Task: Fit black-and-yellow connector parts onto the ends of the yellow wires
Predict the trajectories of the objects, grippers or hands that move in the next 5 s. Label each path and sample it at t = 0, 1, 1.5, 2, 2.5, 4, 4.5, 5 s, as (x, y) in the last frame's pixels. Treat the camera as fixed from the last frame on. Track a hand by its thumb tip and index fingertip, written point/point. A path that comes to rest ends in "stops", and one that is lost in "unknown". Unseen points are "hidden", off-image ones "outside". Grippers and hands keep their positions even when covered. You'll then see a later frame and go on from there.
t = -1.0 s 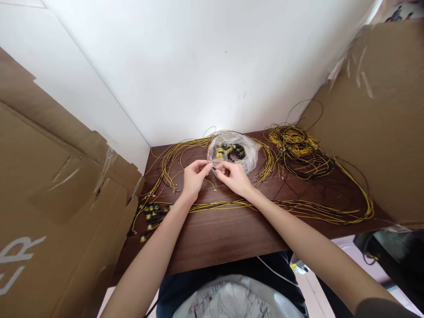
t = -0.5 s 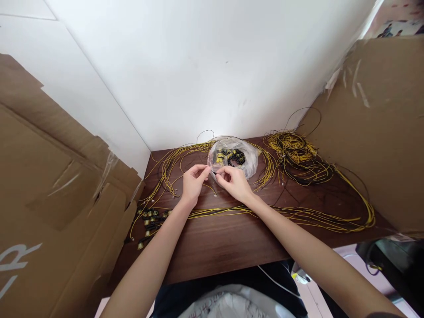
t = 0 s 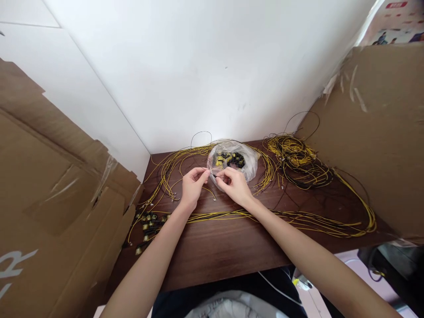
left hand: (211, 172)/(210, 171) (215, 175)/(214, 174) (214, 174)/(212, 172) (217, 178)/(215, 173) stops

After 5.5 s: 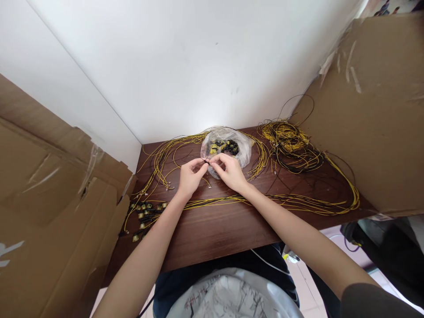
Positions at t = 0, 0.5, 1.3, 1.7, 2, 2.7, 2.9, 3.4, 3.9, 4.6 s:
right hand: (213, 163)/(210, 165) (212, 164)/(210, 165) (213, 163)/(210, 164) (212, 164)/(209, 165) (212, 164)/(210, 165) (211, 164)/(209, 167) (211, 165)/(209, 169) (227, 150)/(223, 148) (224, 160)/(211, 157) (225, 166)/(210, 157)

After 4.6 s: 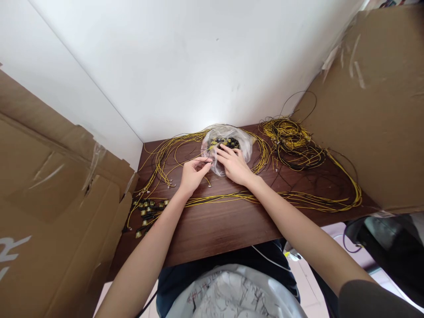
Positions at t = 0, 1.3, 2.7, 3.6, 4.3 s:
right hand: (226, 164)/(211, 155) (221, 162)/(213, 159) (214, 161)/(212, 160) (215, 161)/(211, 162) (215, 165)/(211, 162)

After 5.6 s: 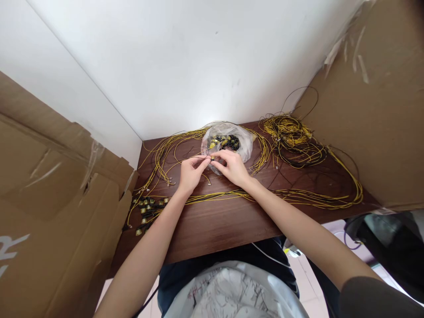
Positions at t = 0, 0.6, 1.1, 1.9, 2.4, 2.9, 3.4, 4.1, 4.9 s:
right hand: (212, 162)/(210, 158) (213, 162)/(209, 159) (233, 145)/(229, 144) (236, 148)/(234, 149) (235, 149)/(235, 148) (233, 146)/(233, 149) (213, 163)/(210, 163) (214, 161)/(211, 162) (216, 158)/(210, 156)

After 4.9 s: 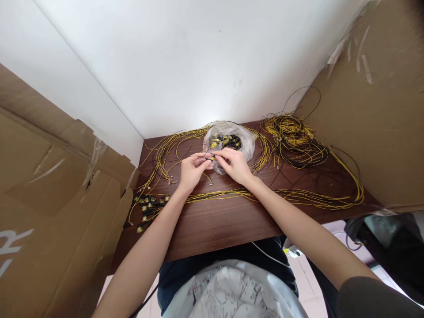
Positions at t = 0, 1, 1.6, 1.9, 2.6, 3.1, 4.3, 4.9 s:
left hand: (214, 162)/(211, 156) (214, 161)/(209, 158) (214, 160)/(211, 160) (207, 153)/(207, 156) (207, 153)/(207, 156) (207, 153)/(207, 157) (214, 162)/(212, 157) (213, 162)/(210, 156)

